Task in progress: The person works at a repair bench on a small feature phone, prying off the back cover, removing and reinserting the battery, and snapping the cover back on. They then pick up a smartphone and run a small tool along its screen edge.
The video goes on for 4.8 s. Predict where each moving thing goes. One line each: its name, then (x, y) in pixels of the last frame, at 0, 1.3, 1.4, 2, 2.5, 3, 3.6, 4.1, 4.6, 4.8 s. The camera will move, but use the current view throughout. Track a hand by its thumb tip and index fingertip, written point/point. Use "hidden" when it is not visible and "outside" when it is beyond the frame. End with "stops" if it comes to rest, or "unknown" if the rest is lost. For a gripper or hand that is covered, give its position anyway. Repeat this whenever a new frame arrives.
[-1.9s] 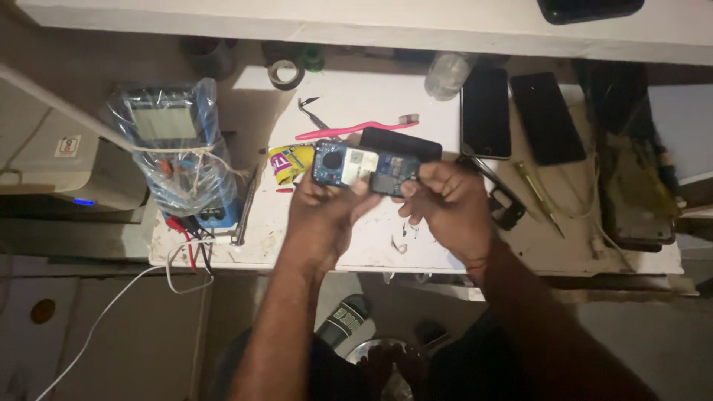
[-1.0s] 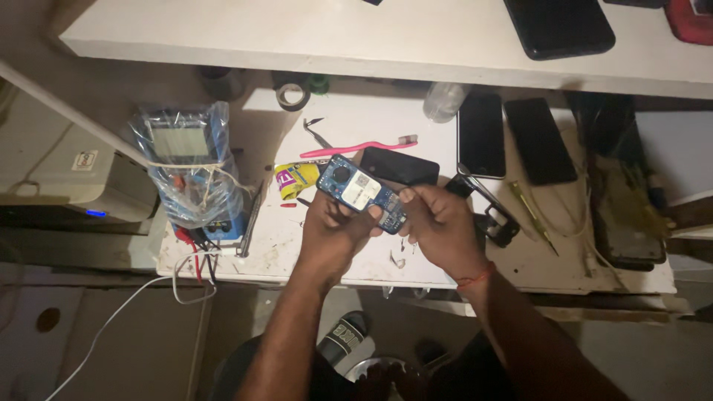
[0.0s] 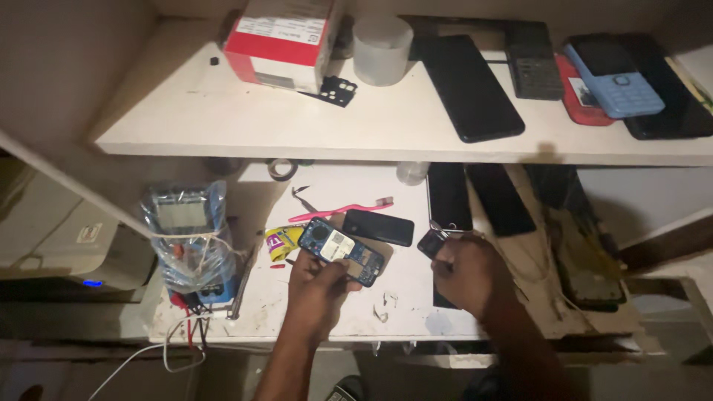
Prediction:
small feature phone with blue circuit board and white label: (342, 252) (380, 260) (381, 257) (381, 261) (381, 263) (375, 257) (365, 251) (370, 256) (372, 261) (370, 262)
black plastic phone housing frame with battery opening: (442, 247) (376, 255) (376, 254) (378, 257) (379, 260) (375, 256) (365, 251) (370, 256) (372, 261) (369, 262)
left hand: (345, 264)/(337, 228) (368, 279)/(377, 250) (377, 275)/(379, 252) (374, 265)/(378, 254) (364, 253)/(374, 245) (340, 245)/(356, 232) (323, 246)/(342, 238) (326, 243)/(350, 237) (361, 256)/(366, 251) (356, 255)/(359, 249)
right hand: (438, 265)/(444, 262) (395, 246)/(391, 238) (393, 245)/(391, 238) (396, 252)/(388, 239) (398, 255)/(387, 239) (393, 249)/(389, 236) (403, 245)/(394, 246) (409, 237)/(392, 241) (408, 244)/(395, 245) (402, 244)/(392, 245)

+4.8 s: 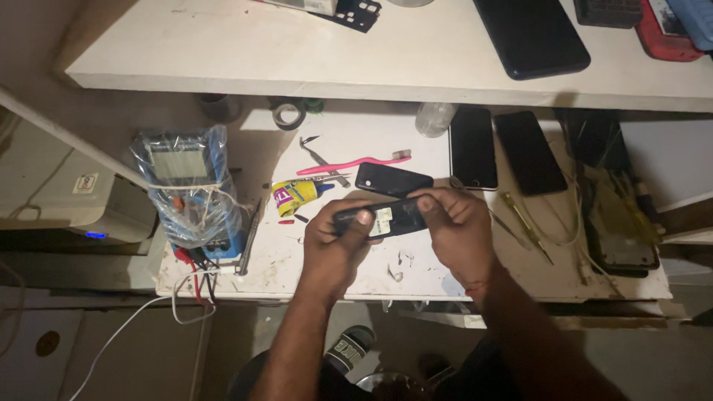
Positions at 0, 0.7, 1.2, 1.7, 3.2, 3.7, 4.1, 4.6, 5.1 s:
small feature phone with blue circuit board and white label: (382, 219) (384, 202) (388, 206) (393, 197) (394, 224) (401, 223) (404, 211) (395, 209) (401, 201)
black plastic phone housing frame with battery opening: (382, 219) (384, 202) (388, 206) (393, 197) (394, 224) (401, 223) (404, 211) (395, 209) (401, 201)
left hand: (367, 212)/(371, 205) (383, 226)/(363, 195) (388, 226)/(367, 196) (378, 215)/(368, 194) (378, 212)/(380, 202) (392, 226)/(394, 232) (398, 232)/(399, 218) (389, 221)/(386, 201) (379, 218)/(376, 198)
right hand: (418, 200)/(406, 201) (415, 199)/(405, 185) (410, 209)/(409, 190) (434, 188)/(419, 175) (402, 207)/(400, 207) (411, 200)/(406, 201) (438, 186)/(419, 181) (420, 197)/(415, 176) (422, 202)/(428, 180)

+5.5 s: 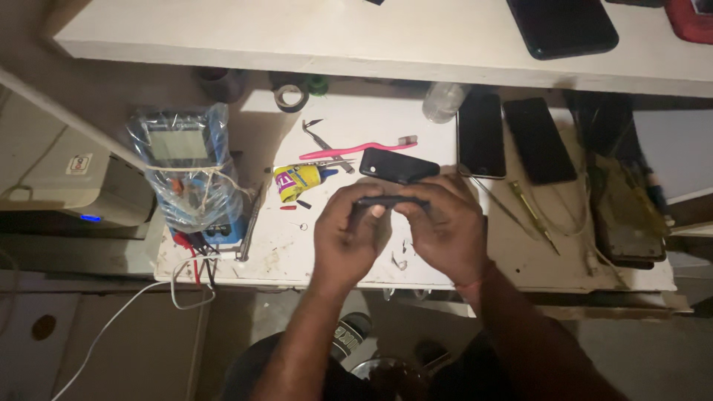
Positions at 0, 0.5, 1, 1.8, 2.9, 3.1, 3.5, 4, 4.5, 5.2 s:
small feature phone with blue circuit board and white label: (392, 203) (391, 211) (381, 215) (385, 211) (380, 226) (380, 227) (379, 226) (379, 213) (379, 218) (377, 223)
black plastic phone housing frame with battery opening: (392, 203) (391, 211) (381, 215) (385, 211) (380, 226) (380, 227) (379, 226) (379, 213) (379, 218) (377, 223)
left hand: (378, 207)/(374, 192) (381, 206)/(373, 188) (366, 197)/(359, 176) (386, 214)/(373, 175) (383, 213)/(368, 174) (380, 218)/(369, 179) (378, 210)/(364, 180) (373, 203)/(354, 174) (373, 206)/(360, 183) (373, 207)/(356, 181)
right hand: (401, 203)/(404, 192) (402, 202)/(407, 195) (393, 208)/(389, 196) (398, 209)/(394, 201) (394, 218)/(395, 216) (394, 222)/(397, 220) (397, 220)/(388, 213) (395, 218)/(393, 194) (390, 215)/(385, 198) (388, 217)/(380, 201)

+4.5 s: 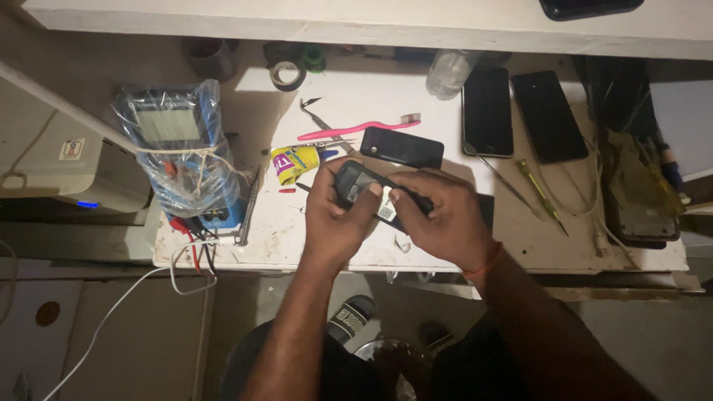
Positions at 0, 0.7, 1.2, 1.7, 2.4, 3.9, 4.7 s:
left hand: (376, 187)/(362, 163) (376, 187)/(358, 161) (362, 188)/(367, 153) (383, 234)/(392, 174) (371, 237)/(398, 192) (354, 229)/(391, 209) (370, 246)/(405, 213)
right hand: (394, 195)/(389, 178) (392, 197)/(383, 181) (399, 198)/(398, 170) (398, 211)/(405, 191) (401, 209)/(413, 195) (398, 205)/(424, 180) (410, 198)/(434, 180)

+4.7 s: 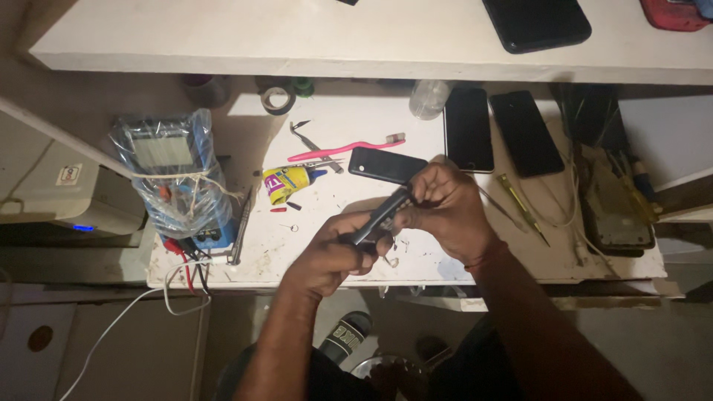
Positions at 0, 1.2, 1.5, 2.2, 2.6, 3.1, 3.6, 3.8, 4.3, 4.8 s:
small feature phone with blue circuit board and white label: (381, 217) (374, 214) (372, 216) (369, 216) (373, 202) stops
left hand: (360, 262)/(394, 229) (383, 253)/(388, 191) (375, 253)/(388, 198) (375, 247)/(386, 194) (394, 222)/(367, 174) (392, 230)/(357, 174) stops
right hand: (397, 214)/(419, 196) (384, 230)/(388, 212) (386, 237)/(390, 215) (383, 228)/(377, 224) (410, 183)/(404, 160) (391, 202)/(397, 169) (396, 200)/(398, 171) (396, 199)/(398, 172) (391, 200)/(385, 170) (391, 202)/(391, 175)

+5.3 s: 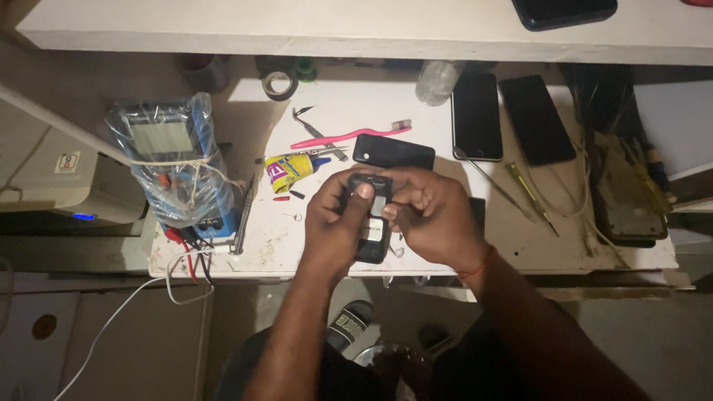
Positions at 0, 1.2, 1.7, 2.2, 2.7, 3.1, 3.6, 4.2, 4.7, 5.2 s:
small feature phone with blue circuit board and white label: (371, 217) (362, 211) (375, 211) (371, 189) (367, 163) (356, 158) (356, 164) (373, 170) stops
black plastic phone housing frame with battery opening: (371, 217) (362, 211) (375, 211) (371, 189) (367, 163) (356, 158) (356, 164) (373, 170) stops
left hand: (368, 188)/(376, 179) (347, 178)/(346, 166) (357, 182)/(354, 170) (349, 181)/(354, 180) (369, 196)/(370, 184) (362, 190)/(359, 177) (348, 183)/(339, 172) (343, 192)/(348, 194) (352, 180)/(364, 169) (369, 196)/(372, 181)
right hand: (387, 210)/(379, 179) (381, 205)/(373, 202) (388, 194)/(381, 195) (395, 186)/(381, 182) (399, 179)/(388, 164) (383, 189)/(380, 164) (396, 170)/(385, 148) (399, 166)/(392, 148) (398, 164)/(388, 153) (397, 172)/(386, 168)

